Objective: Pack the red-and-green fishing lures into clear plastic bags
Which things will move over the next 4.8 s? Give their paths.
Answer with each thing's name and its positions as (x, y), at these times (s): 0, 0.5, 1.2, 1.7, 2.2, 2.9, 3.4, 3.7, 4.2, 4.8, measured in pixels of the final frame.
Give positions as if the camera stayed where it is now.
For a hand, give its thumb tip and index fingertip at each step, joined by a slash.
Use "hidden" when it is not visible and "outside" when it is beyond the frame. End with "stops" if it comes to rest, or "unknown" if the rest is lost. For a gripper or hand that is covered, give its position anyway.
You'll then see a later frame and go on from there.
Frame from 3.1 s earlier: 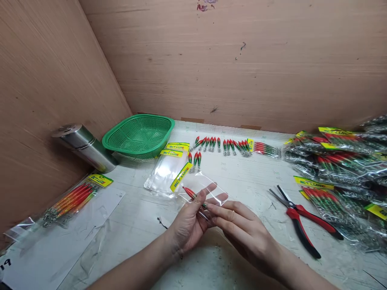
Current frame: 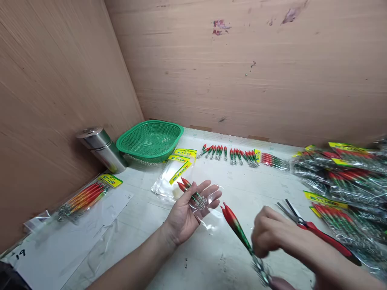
clear plastic bag with yellow header: (195, 194) (197, 201) (202, 204) (206, 205) (191, 194) (187, 188) (195, 194) (204, 202) (205, 204) (209, 205)
red-and-green fishing lure: (189, 193) (191, 197) (195, 203) (198, 206) (181, 195) (180, 190) (187, 196) (194, 202) (196, 205) (198, 206)
red-and-green fishing lure: (193, 191) (196, 195) (200, 199) (203, 201) (186, 191) (183, 186) (191, 192) (199, 199) (201, 201) (204, 202)
pair of red-and-green fishing lures: (240, 233) (219, 205) (211, 198) (213, 198) (193, 185) (191, 181) (198, 188) (205, 194) (208, 198) (211, 199)
red-and-green fishing lure: (203, 149) (203, 149) (203, 149) (203, 149) (203, 149) (207, 164) (214, 183) (219, 201) stops
left hand: (196, 183)/(209, 183) (201, 187)/(210, 186) (205, 191)/(214, 190) (209, 194)/(222, 198) (188, 180)/(198, 174) (188, 178)/(194, 174) (197, 185)/(203, 180) (206, 192)/(210, 186) (208, 195)/(218, 193) (209, 196)/(220, 194)
right hand: (263, 263)/(261, 261) (238, 227)/(232, 218) (236, 213)/(229, 206) (242, 215)/(233, 209) (235, 175)/(235, 178) (197, 154)/(198, 150) unknown

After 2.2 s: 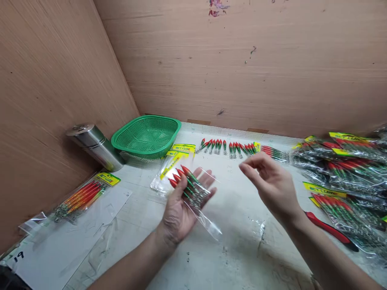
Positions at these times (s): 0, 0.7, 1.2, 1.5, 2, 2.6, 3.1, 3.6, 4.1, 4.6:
clear plastic bag with yellow header: (190, 190) (186, 184) (194, 190) (203, 198) (205, 199) (208, 200) (212, 203) (211, 202) (213, 202) (215, 206)
red-and-green fishing lure: (180, 192) (179, 187) (187, 192) (194, 198) (196, 201) (198, 202) (202, 205) (201, 204) (204, 206) (207, 208)
red-and-green fishing lure: (184, 187) (183, 183) (191, 188) (199, 195) (200, 197) (203, 198) (207, 202) (206, 201) (209, 202) (212, 205)
pair of red-and-green fishing lures: (192, 181) (190, 178) (198, 184) (205, 190) (208, 194) (210, 195) (215, 198) (214, 198) (217, 199) (219, 202)
red-and-green fishing lure: (202, 144) (207, 160) (214, 179) (220, 197) (219, 196) (222, 195) (226, 197) (225, 196) (227, 196) (230, 201)
left hand: (186, 176)/(197, 169) (186, 174)/(193, 169) (196, 181)/(202, 176) (205, 188)/(210, 181) (208, 190)/(218, 188) (209, 191)/(219, 189) (215, 197)/(224, 195) (215, 196)/(224, 193) (219, 200)/(230, 199) (224, 205)/(233, 208)
right hand: (235, 169)/(235, 172) (195, 149)/(197, 145) unknown

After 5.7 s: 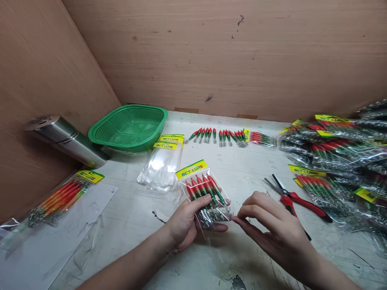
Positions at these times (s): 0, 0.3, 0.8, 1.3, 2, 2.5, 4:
clear plastic bag with yellow header: (205, 194) (203, 194) (200, 194) (204, 196) (218, 206) (230, 203) (228, 205)
red-and-green fishing lure: (195, 199) (194, 199) (193, 203) (195, 203) (209, 207) (222, 204) (219, 203)
red-and-green fishing lure: (201, 196) (200, 195) (197, 197) (200, 198) (214, 205) (227, 203) (224, 203)
pair of red-and-green fishing lures: (209, 192) (207, 191) (203, 190) (207, 192) (221, 203) (234, 202) (231, 202)
red-and-green fishing lure: (217, 190) (216, 190) (210, 184) (214, 185) (229, 201) (240, 201) (239, 202)
left hand: (212, 195)/(219, 194) (210, 192)/(220, 192) (207, 193)/(212, 182) (208, 194)/(219, 189) (228, 213)/(235, 215) (238, 241)/(210, 202) (227, 233)/(207, 201)
right hand: (240, 215)/(241, 223) (239, 221)/(236, 223) (236, 207)/(232, 200) (243, 209)/(238, 204) (241, 232)/(242, 241) (247, 229)/(250, 240) (332, 227)/(324, 227)

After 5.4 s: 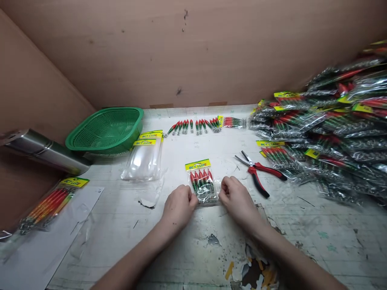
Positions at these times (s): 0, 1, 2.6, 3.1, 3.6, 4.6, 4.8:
clear plastic bag with yellow header: (202, 183) (205, 177) (294, 102) (285, 105) hidden hidden hidden
red-and-green fishing lure: (195, 184) (194, 176) hidden hidden hidden hidden hidden
clear plastic bag with yellow header: (139, 160) (139, 160) (139, 160) (140, 159) (140, 157) (187, 169) (185, 168)
left hand: (189, 195)/(190, 202) (213, 187)/(209, 174) unknown
right hand: (223, 190)/(223, 193) (220, 189)/(225, 196) (287, 105)/(291, 97) (283, 94)/(287, 89) (252, 150)/(250, 149) (216, 138)/(216, 138) (211, 128)/(211, 123)

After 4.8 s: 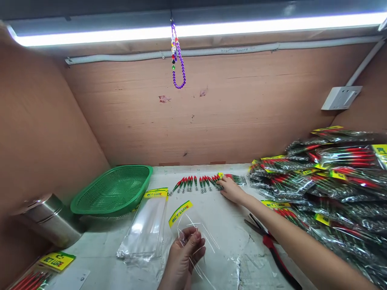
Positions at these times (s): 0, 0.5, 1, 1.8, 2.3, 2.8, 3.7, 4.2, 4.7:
red-and-green fishing lure: hidden (229, 212) (219, 253) (211, 243) (200, 237) (193, 246) (190, 242) (197, 248) (196, 249)
red-and-green fishing lure: hidden (216, 213) (215, 215) (215, 215) (215, 215) (215, 215) (207, 227) (201, 236) (202, 236)
left hand: (201, 230)/(193, 229) (199, 231)/(195, 223) (203, 233)/(201, 231) (212, 242)/(215, 239) (207, 241)/(210, 228) (195, 229)/(207, 226) (191, 225)/(202, 224) (200, 231)/(211, 233) (201, 232)/(211, 231)
right hand: (215, 186)/(215, 181) (231, 229)/(225, 224) outside/(225, 277) (234, 273)/(221, 263) (223, 261)/(216, 257) (228, 267)/(215, 263) unknown

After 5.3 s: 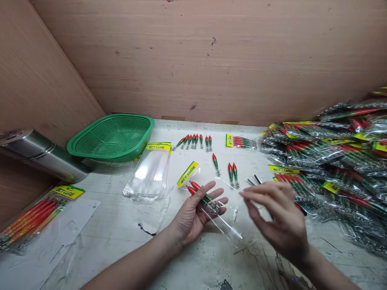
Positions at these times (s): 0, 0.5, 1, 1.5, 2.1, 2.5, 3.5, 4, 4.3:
clear plastic bag with yellow header: (205, 197) (204, 197) (206, 197) (203, 197) (203, 200) (203, 201) (209, 205) (205, 200) (206, 199)
red-and-green fishing lure: (200, 199) (197, 196) (198, 198) (202, 206) (203, 206) (211, 219) (210, 217) (205, 214) (204, 199)
red-and-green fishing lure: (203, 194) (202, 193) (202, 191) (202, 192) (203, 192) (203, 192) (212, 197) (206, 193) (207, 192)
red-and-green fishing lure: (235, 173) (238, 175) (219, 212) (229, 220) (230, 217) (228, 232) (218, 231) (215, 223) (215, 211)
left hand: (206, 186)/(214, 184) (200, 184)/(211, 183) (202, 186)/(212, 184) (199, 183)/(209, 184) (200, 184)/(208, 185) (199, 184)/(207, 185) (206, 187)/(216, 190) stops
right hand: (244, 198)/(238, 194) (248, 187)/(244, 186) (252, 237)/(238, 235) (264, 251)/(255, 260) (261, 246)/(260, 249) (259, 252)/(259, 257) (240, 221)/(226, 214) (237, 249)/(232, 246) (241, 236)/(230, 233)

